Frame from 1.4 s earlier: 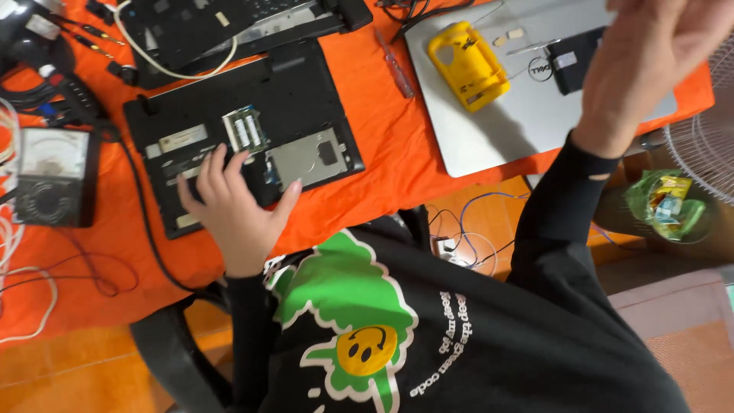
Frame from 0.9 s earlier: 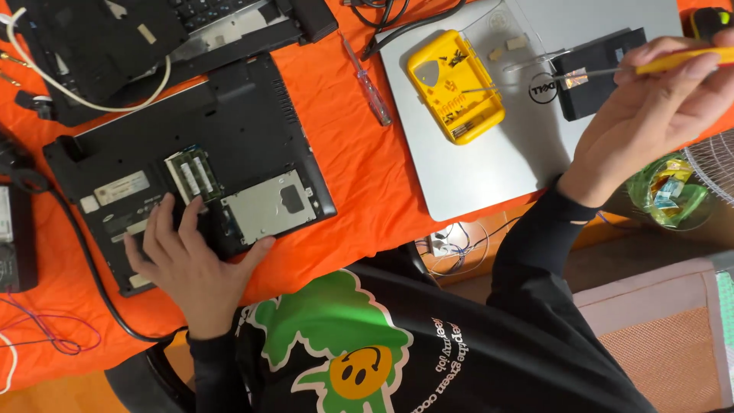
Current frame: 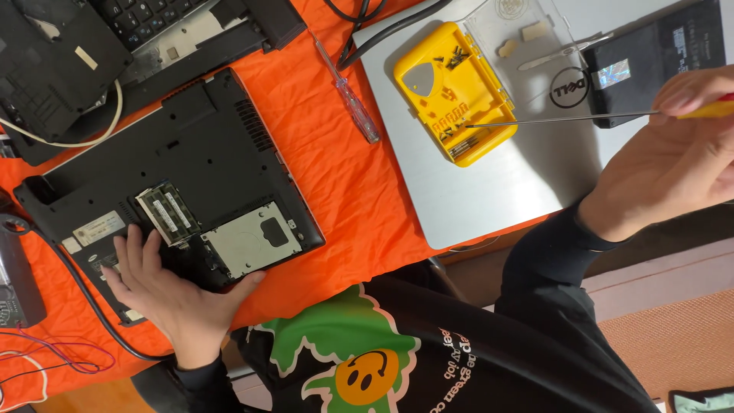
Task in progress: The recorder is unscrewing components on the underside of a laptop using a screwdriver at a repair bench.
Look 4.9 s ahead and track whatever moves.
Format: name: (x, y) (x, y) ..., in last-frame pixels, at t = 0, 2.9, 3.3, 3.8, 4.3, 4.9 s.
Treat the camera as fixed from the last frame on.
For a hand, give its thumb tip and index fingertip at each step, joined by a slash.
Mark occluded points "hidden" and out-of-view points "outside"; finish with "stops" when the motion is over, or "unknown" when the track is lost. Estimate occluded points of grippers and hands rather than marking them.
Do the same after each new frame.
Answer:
long screwdriver with yellow and red handle: (671, 112) hidden (616, 126) (625, 150) (615, 152) (611, 150)
left hand: (262, 269)/(153, 236) (263, 270)/(232, 240) (280, 276)/(252, 248) (279, 285)/(238, 270) (279, 284)/(238, 270) (279, 279)/(239, 266)

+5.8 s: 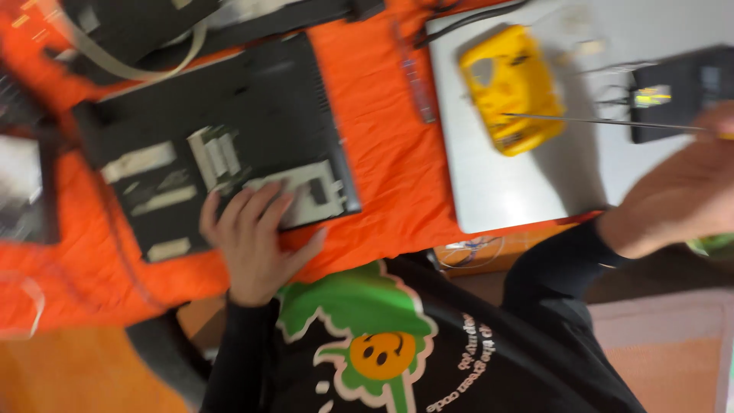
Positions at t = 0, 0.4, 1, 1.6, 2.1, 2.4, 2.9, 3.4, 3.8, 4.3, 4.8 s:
long screwdriver with yellow and red handle: (677, 127) (620, 108) (467, 84) (442, 81) (436, 85) (428, 89) (293, 99) (262, 113) (278, 103) (284, 122) (264, 101)
left hand: (320, 226)/(283, 199) (348, 220)/(323, 191) (296, 206)/(222, 164) (290, 201)/(219, 159) (287, 198)/(217, 159) (288, 197)/(218, 158) (286, 197)/(216, 158) (281, 197)/(206, 156) (281, 191)/(204, 148) (135, 202)/(61, 168) (89, 178)/(59, 147)
right hand: outside/(717, 136) (679, 131)/(643, 117) (506, 66)/(524, 56) (475, 57)/(494, 52) (470, 64)/(487, 55) (455, 67)/(474, 57) (268, 79)/(273, 45) (239, 99)/(206, 52) (274, 67)/(229, 25) (275, 107)/(242, 43) (257, 78)/(221, 10)

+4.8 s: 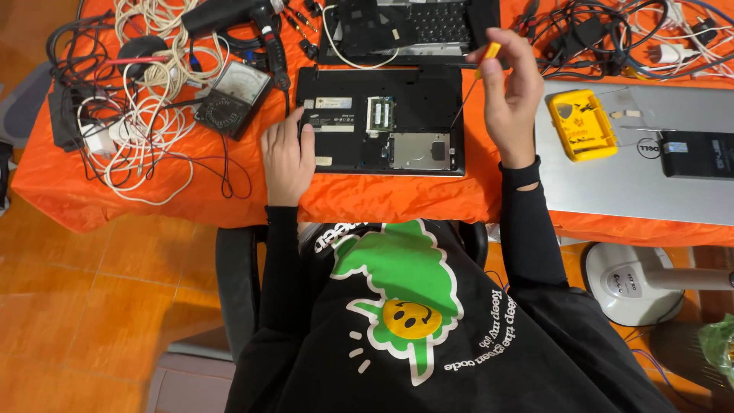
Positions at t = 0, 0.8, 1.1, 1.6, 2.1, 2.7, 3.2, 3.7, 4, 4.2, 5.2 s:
left hand: (308, 128)/(301, 112) (317, 127)/(300, 109) (301, 122)/(291, 115) (310, 125)/(306, 115) (320, 127)/(310, 115) (329, 132)/(319, 113) (330, 133)/(321, 115) stops
right hand: (485, 62)/(489, 36) (490, 57)/(484, 36) (493, 54)/(487, 30) (471, 61)/(485, 34) (487, 61)/(485, 36) (481, 58)/(480, 31) (484, 60)/(479, 31) (477, 61)/(485, 42) (483, 59)/(481, 35) (477, 61)/(481, 40) (471, 68)/(471, 46)

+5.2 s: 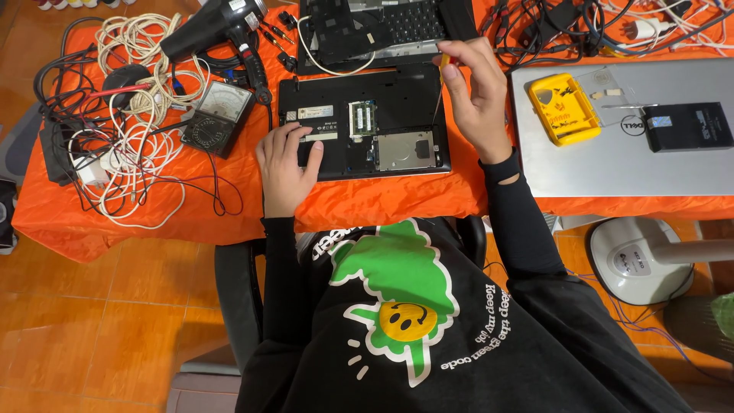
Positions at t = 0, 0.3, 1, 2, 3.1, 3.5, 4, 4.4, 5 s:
long screwdriver with yellow and red handle: (442, 80) (443, 82) (442, 80) (453, 73) (720, 146) (713, 136) (715, 131) (717, 126) (721, 118)
left hand: (319, 146)/(308, 132) (318, 146)/(307, 133) (318, 147)/(306, 133) (320, 151)/(306, 132) (333, 134)/(319, 119) (333, 128)/(310, 113) (325, 138)/(311, 118) (314, 136)/(299, 117) (331, 132)/(316, 112)
right hand: (444, 68)/(441, 46) (441, 69)/(442, 52) (439, 68)/(444, 46) (450, 63)/(458, 30) outside outside unknown

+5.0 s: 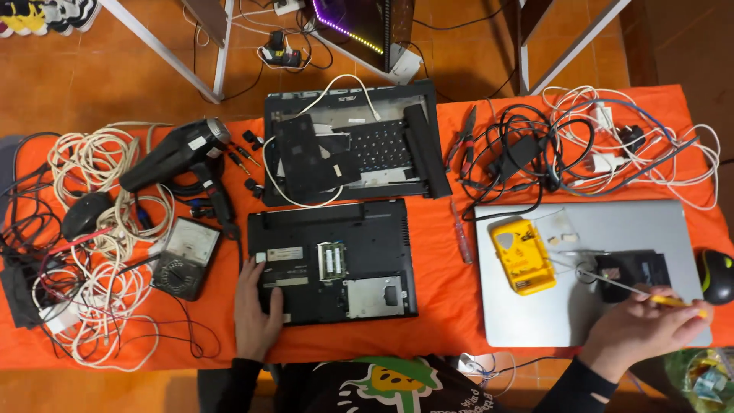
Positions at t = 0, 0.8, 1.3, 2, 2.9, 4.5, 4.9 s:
long screwdriver with yellow and red handle: (645, 295) (644, 281) (644, 273) (638, 275) (647, 276) (655, 272) (632, 288)
left hand: (276, 287)/(261, 263) (273, 283)/(265, 256) (280, 283)/(268, 256) (280, 282)/(269, 255) (281, 277)/(270, 251) (280, 268)/(269, 242) (280, 269)/(269, 243)
right hand: (699, 315)/(688, 306) (674, 302)/(659, 292) (696, 299)/(686, 289) (685, 297)/(681, 286) (690, 299)/(694, 284) (689, 313)/(669, 303) (667, 310)/(647, 303)

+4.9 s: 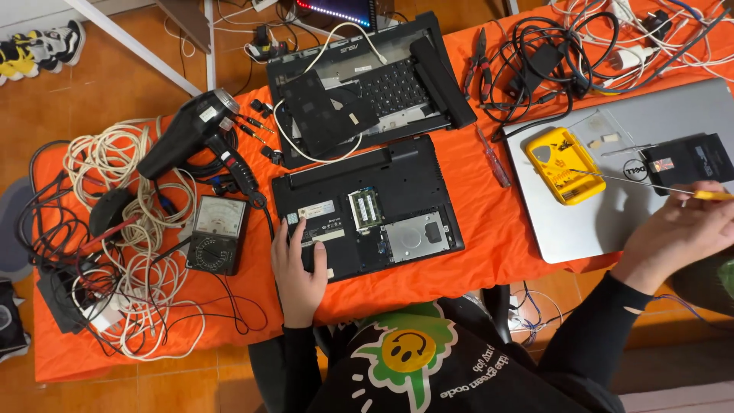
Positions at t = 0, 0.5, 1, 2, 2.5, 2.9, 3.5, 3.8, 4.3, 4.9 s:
long screwdriver with yellow and red handle: (686, 192) (701, 192) (700, 190) (712, 182) (695, 172) (690, 169) (688, 158) (705, 153) (713, 142) (618, 164)
left hand: (319, 245)/(303, 221) (320, 240)/(304, 217) (320, 236)/(304, 214) (323, 224)/(308, 205) (323, 232)/(304, 214) (321, 232)/(302, 215) (327, 232)/(311, 211) (330, 231)/(313, 211) (337, 223)/(322, 200) (335, 222)/(319, 199)
right hand: (730, 203)/(706, 203) outside/(719, 205) outside outside outside outside outside/(733, 144) outside outside/(723, 156) (671, 162)/(667, 149)

